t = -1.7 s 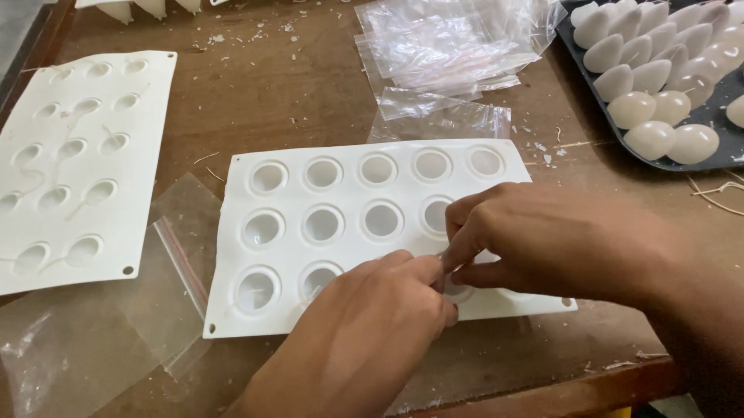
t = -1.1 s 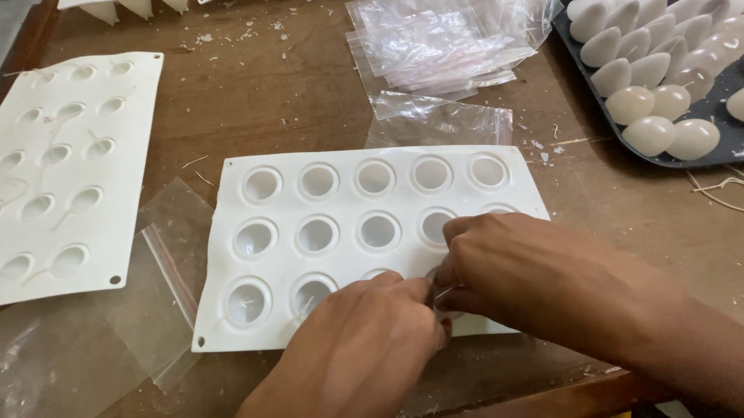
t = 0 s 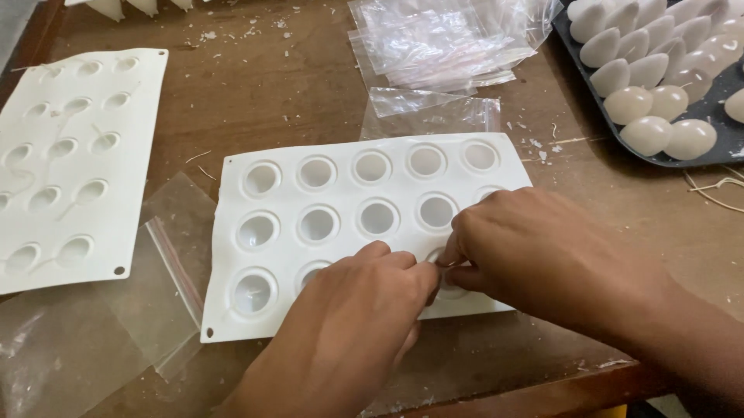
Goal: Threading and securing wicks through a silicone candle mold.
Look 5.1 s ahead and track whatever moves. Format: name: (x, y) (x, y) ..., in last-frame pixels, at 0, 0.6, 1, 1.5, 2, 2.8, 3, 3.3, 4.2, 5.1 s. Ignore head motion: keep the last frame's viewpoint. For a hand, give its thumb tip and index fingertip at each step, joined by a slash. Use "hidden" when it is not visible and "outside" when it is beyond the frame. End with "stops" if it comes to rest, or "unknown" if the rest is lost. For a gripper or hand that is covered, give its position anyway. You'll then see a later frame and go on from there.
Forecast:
white silicone mold with round cavities: (374, 230) (376, 232) (372, 231) (371, 214) (373, 212) (350, 214) (348, 213) (350, 211) (352, 216) (361, 214)
short white wick: hidden hidden hidden hidden hidden (440, 278) (440, 278) (440, 278) (445, 269) (435, 234)
left hand: (404, 315)/(415, 301) (395, 308)/(410, 302) (400, 313)/(411, 300) (420, 290)/(424, 265) (414, 271)/(423, 268) (416, 240)/(425, 221) (401, 212)/(402, 218) (399, 210)/(400, 213) (411, 228)/(418, 216) (428, 249)/(433, 209)
right hand: (451, 277)/(474, 263) (452, 274)/(473, 282) (444, 275)/(452, 268) (446, 249)/(464, 243) (447, 239)/(469, 241) (457, 195)/(447, 175) (492, 156)/(498, 138) (496, 274)/(505, 244) (457, 273)/(467, 255) (443, 289)/(473, 249)

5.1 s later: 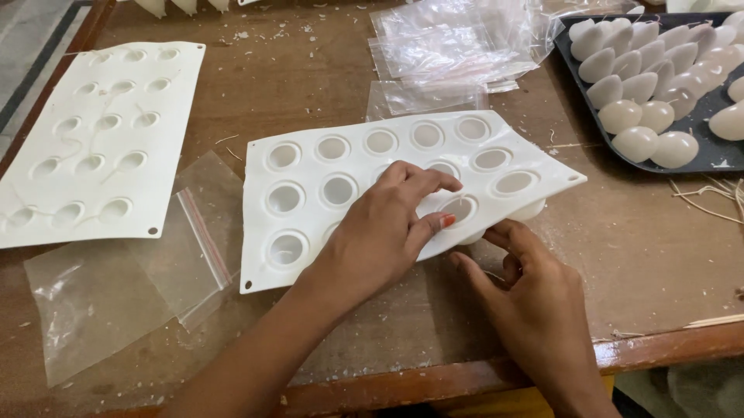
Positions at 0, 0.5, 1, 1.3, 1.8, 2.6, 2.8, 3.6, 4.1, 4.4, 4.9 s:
white silicone mold with round cavities: (389, 189) (385, 190) (387, 191) (387, 190) (387, 189) (357, 180) (353, 184) (366, 190) (372, 178) stops
thin metal needle: hidden hidden hidden hidden hidden (524, 251) (500, 244) hidden hidden hidden hidden
short white wick: (495, 276) (495, 276) (495, 276) (495, 276) (495, 276) (495, 276) (495, 276) (539, 287) (483, 313) (462, 279) (481, 295)
left hand: (450, 219)/(455, 187) (460, 202)/(450, 195) (462, 198)/(449, 191) (461, 199)/(449, 191) (459, 197)/(447, 193) (376, 245)/(395, 211) (458, 272)/(475, 232) (506, 271)/(490, 243) (492, 285)/(498, 288) (472, 285)/(474, 286) (484, 307)/(477, 288)
right hand: (458, 260)/(487, 227) (456, 262)/(478, 226) (456, 261)/(478, 228) (459, 258)/(485, 225) (472, 253)/(492, 236) (496, 254)/(492, 243) (497, 260)/(489, 240) (555, 303)/(563, 297) (500, 328)/(507, 315) (470, 329)/(476, 320) (495, 316)/(498, 285)

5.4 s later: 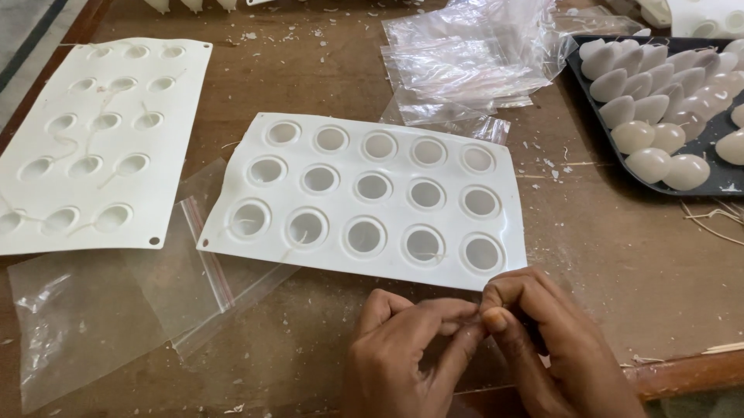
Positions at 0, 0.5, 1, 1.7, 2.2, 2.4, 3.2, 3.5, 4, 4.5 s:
thin metal needle: hidden (522, 344) (533, 303) (487, 306) (487, 324) (483, 327) (483, 339) stops
short white wick: (480, 317) (477, 313) (471, 310) (467, 303) (467, 304) (468, 307) (469, 314) (471, 314) stops
left hand: (484, 333)/(471, 314) (472, 330)/(470, 318) (463, 325)/(462, 313) (459, 319)/(459, 308) (458, 319)/(458, 307) (461, 322)/(460, 312) (463, 331)/(463, 324) (466, 332)/(463, 323) stops
right hand: (487, 314)/(486, 312) (556, 285)/(517, 294) (573, 326)/(558, 303) (507, 334)/(495, 308) (507, 351)/(502, 327) (501, 352)/(496, 325) (505, 361)/(500, 341) (509, 361)/(503, 344) stops

